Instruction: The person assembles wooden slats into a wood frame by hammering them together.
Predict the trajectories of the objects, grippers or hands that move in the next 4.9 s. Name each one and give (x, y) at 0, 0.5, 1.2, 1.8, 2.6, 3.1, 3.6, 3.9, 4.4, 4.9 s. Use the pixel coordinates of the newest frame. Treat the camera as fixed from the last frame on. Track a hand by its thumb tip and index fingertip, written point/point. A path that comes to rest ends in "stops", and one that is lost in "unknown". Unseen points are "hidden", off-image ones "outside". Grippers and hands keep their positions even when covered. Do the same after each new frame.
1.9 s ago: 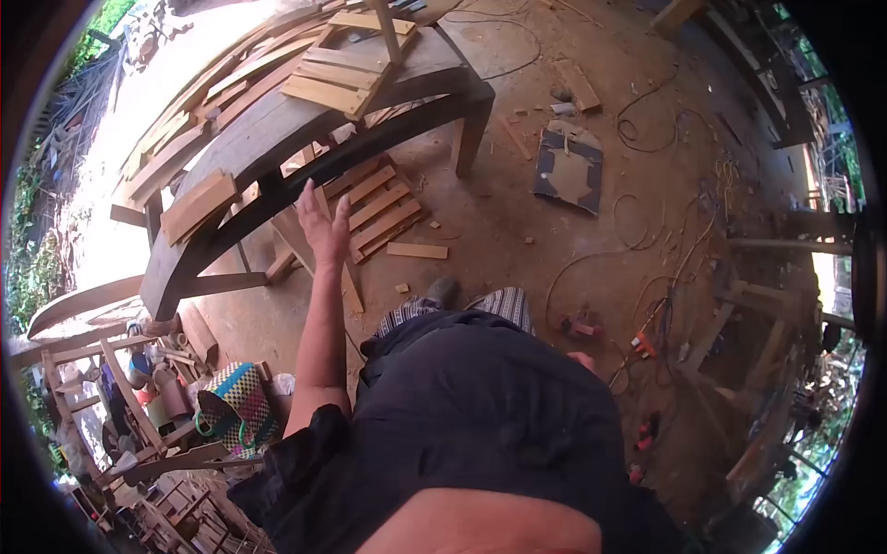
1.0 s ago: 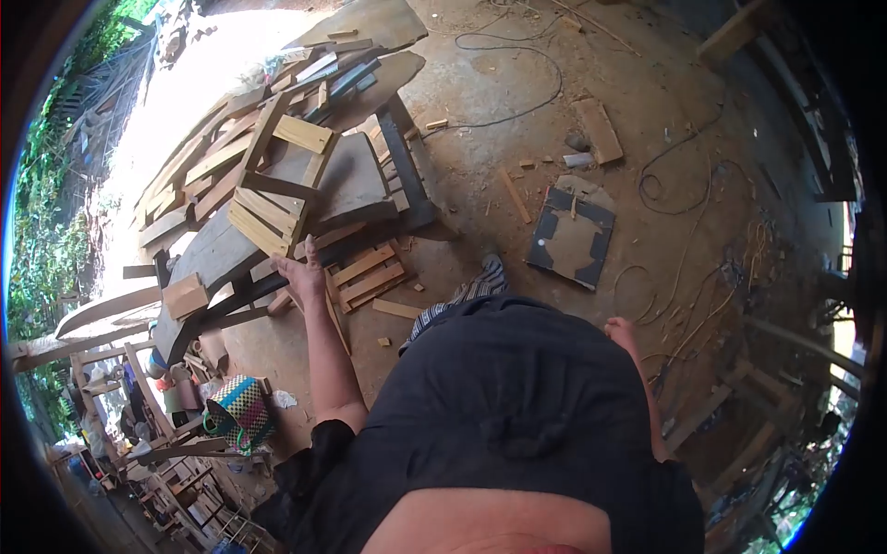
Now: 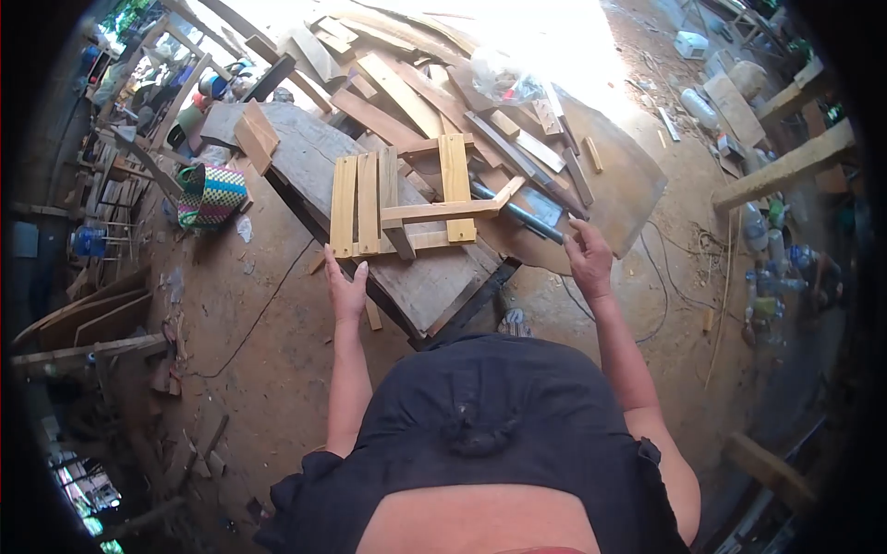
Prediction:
slatted wooden frame: (395, 198) (395, 198) (393, 203) (332, 173) (300, 170) (309, 174) (308, 171) (305, 170) (301, 185) (297, 187)
L-shaped piece of two joined slats: (513, 159) (513, 159) (513, 159) (513, 159) (513, 159) (508, 150) (491, 126) (444, 140) (421, 150) (415, 151)
left hand: (366, 265)/(329, 245) (373, 271)/(341, 272) (334, 242)/(344, 252) (253, 226)/(263, 219) (219, 201)/(219, 208) (238, 208)/(229, 216) (242, 199)/(231, 208) (244, 200)/(231, 207) (237, 212)/(229, 214) (232, 215)/(225, 215)
right hand: (569, 240)/(574, 223) (540, 204)/(537, 189) (466, 192)/(461, 183) (419, 188)/(406, 167) (534, 166)/(533, 152) (516, 169)/(529, 160) (510, 143)/(517, 144) (463, 152)/(469, 152) (442, 159)/(446, 160) (439, 160)/(443, 162)

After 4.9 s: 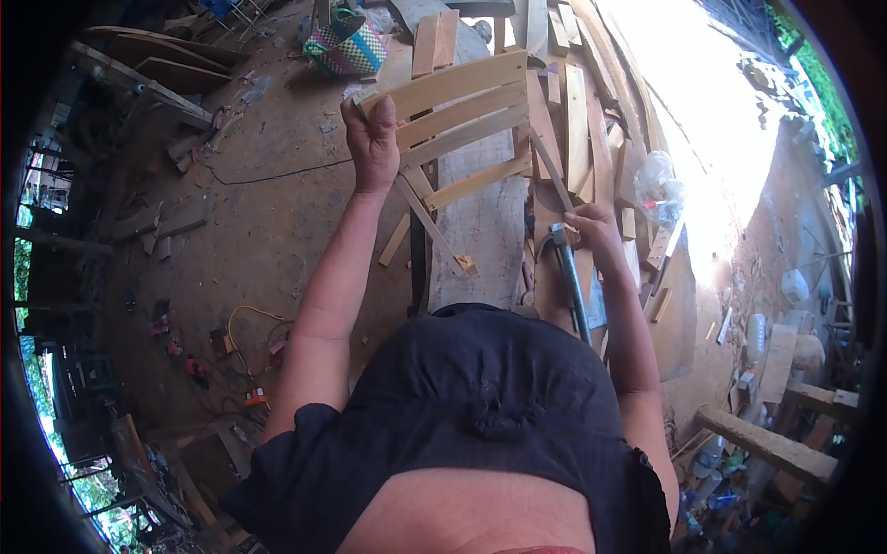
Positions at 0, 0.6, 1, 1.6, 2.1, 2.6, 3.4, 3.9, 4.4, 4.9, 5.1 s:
L-shaped piece of two joined slats: (559, 187) (559, 176) (560, 167) (563, 166) (558, 166) (562, 171) (605, 224) (599, 235) stops
left hand: (384, 103)/(374, 93) (380, 104)/(370, 97) (378, 106)/(367, 97) (388, 107)/(375, 95) (377, 117)/(374, 98) (373, 120)/(383, 97) (378, 123)/(387, 98) (386, 122)/(411, 119) (379, 118)/(398, 121) (376, 132)/(391, 138) (377, 137)/(387, 145)
right hand: (570, 214)/(570, 217) (572, 204)/(572, 207) (572, 197)/(574, 201) (575, 196)/(576, 201) (573, 200)/(576, 202) (575, 204)/(577, 202) (612, 248)/(616, 243) (514, 282)/(508, 244) (460, 285)/(457, 250) (456, 293)/(449, 265) (454, 296)/(447, 266)

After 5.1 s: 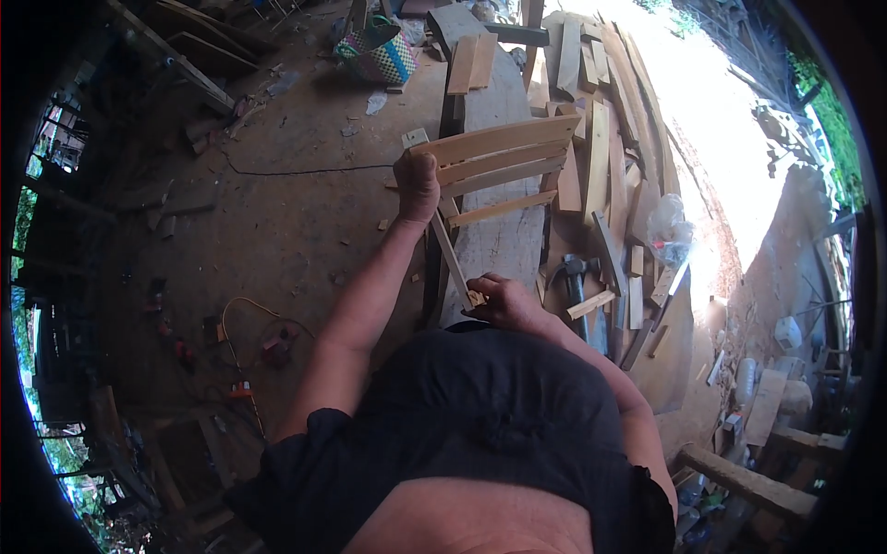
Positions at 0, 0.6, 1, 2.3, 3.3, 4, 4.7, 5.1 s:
L-shaped piece of two joined slats: (614, 269) (615, 252) (612, 245) (506, 291) (618, 247) (631, 254) stops
left hand: (427, 150)/(429, 159) (417, 145)/(434, 147) (422, 137)/(435, 151) (418, 125)/(438, 136) (434, 138)/(436, 133) (424, 127)/(440, 133) (427, 165)/(428, 152) (437, 157)/(443, 157)
right hand: (473, 313)/(469, 284) (615, 266)/(626, 254) (612, 259)/(620, 250) (514, 298)/(504, 296) (618, 259)/(630, 237) (560, 324)/(569, 307) (575, 335)/(607, 316) (570, 341)/(601, 313)

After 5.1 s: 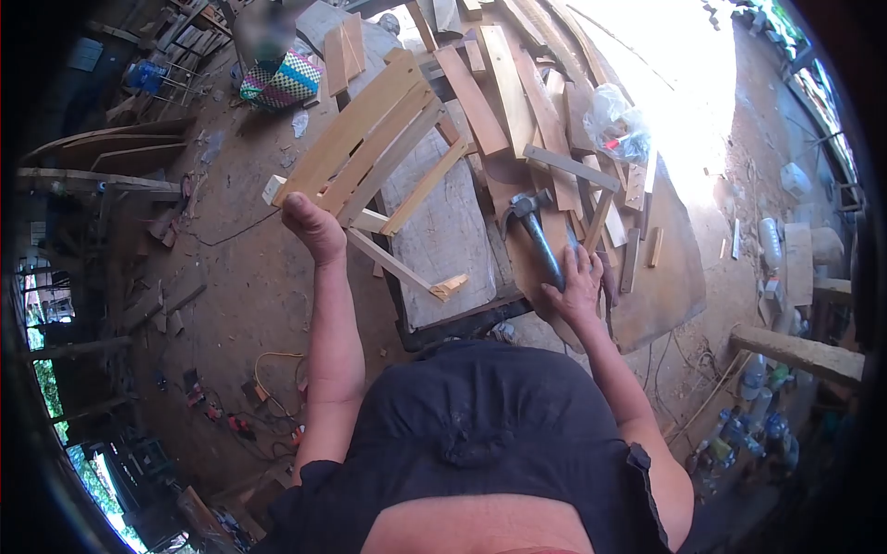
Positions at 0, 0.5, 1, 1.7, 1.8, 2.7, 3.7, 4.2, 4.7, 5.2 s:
slatted wooden frame: (377, 157) (332, 185) (304, 214) (297, 206) (298, 202) (363, 167) (366, 165) (356, 166) stops
L-shaped piece of two joined slats: (586, 173) (586, 173) (586, 173) (586, 173) (586, 173) (586, 173) (592, 169) (541, 149) (540, 146) (538, 153)
left hand: (287, 196)/(312, 181) (298, 194)/(311, 178) (287, 220)/(306, 208) (285, 216)/(305, 204) (286, 214)/(306, 203) (285, 201)/(315, 192) (262, 206)/(285, 177) (251, 207)/(278, 180) stops

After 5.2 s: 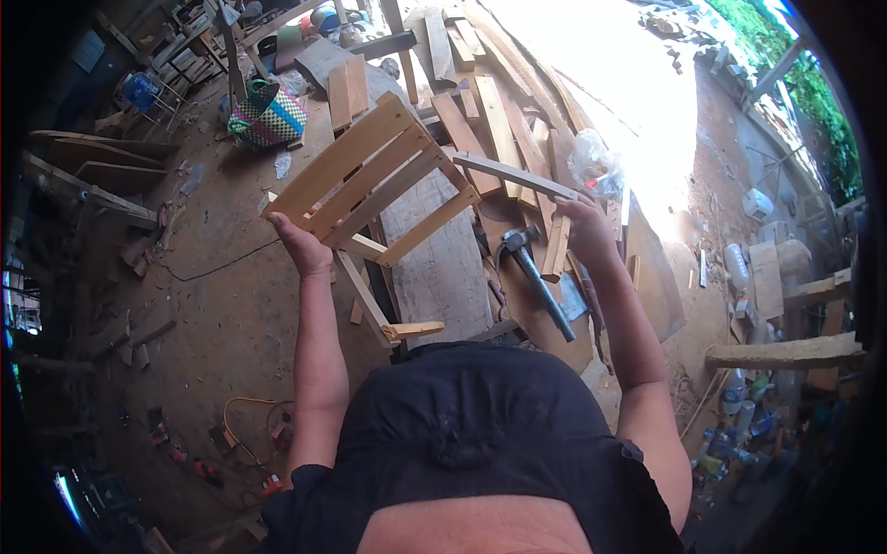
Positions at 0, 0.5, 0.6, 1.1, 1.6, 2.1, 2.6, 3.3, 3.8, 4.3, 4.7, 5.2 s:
slatted wooden frame: (377, 187) (366, 190) (358, 192) (359, 193) (357, 197) (369, 195) (366, 204) (368, 207) (362, 205) (368, 203) stops
L-shaped piece of two joined slats: (538, 184) (542, 189) (562, 180) (582, 214) stops
left hand: (268, 215)/(292, 194) (262, 220)/(291, 199) (261, 220)/(290, 201) (263, 224)/(293, 207) (261, 229)/(291, 208) (308, 249)/(323, 231) (333, 245)/(337, 240) (352, 242)/(346, 237) (342, 241)/(344, 239) (336, 230)/(344, 228) stops
right hand: (559, 203)/(556, 196) (564, 207)/(560, 200) (576, 202)/(575, 194) (600, 222)/(609, 206) (442, 192)/(444, 159) (436, 177)/(434, 174) (435, 186)/(434, 174) (434, 190)/(433, 172) (444, 198)/(442, 172) (451, 200)/(446, 179) (487, 188)/(485, 162) (591, 205)/(593, 193)

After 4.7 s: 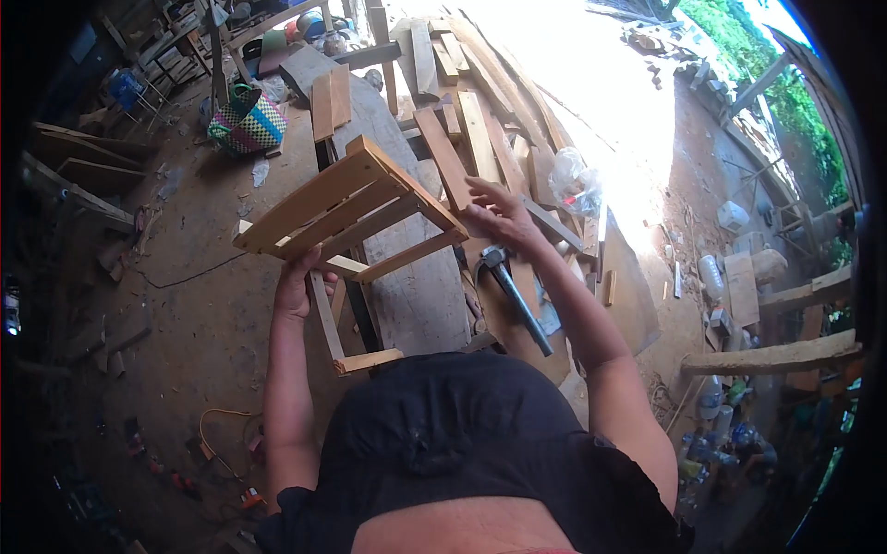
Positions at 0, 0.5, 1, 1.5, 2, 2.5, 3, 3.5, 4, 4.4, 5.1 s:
slatted wooden frame: (353, 217) (354, 218) (349, 215) (348, 220) (348, 217) (345, 213) (346, 213) (348, 211) (342, 215) (364, 204) (376, 200)
L-shaped piece of two joined slats: (565, 234) (565, 234) (553, 221) (499, 211) (485, 216) (482, 215) (485, 210) (492, 216) (482, 214) (485, 218) (494, 207)
left hand: (315, 246)/(324, 243) (314, 244)/(325, 242) (315, 246)/(326, 242) (315, 248)/(323, 244) (314, 248)/(324, 244) (313, 247)/(324, 246) (313, 248)/(324, 246) (315, 247)/(325, 247) (319, 238)/(326, 239) (338, 223)/(335, 224) (346, 222)/(343, 221)
right hand: (471, 209)/(469, 182) (570, 224)/(572, 212) (556, 237)/(559, 223) (513, 224)/(508, 223) (498, 227)/(490, 227) (491, 228)/(484, 221) (493, 232)/(493, 215) (498, 239)/(507, 220) (493, 238)/(500, 222) (491, 240)/(498, 228) (499, 217)/(503, 220)

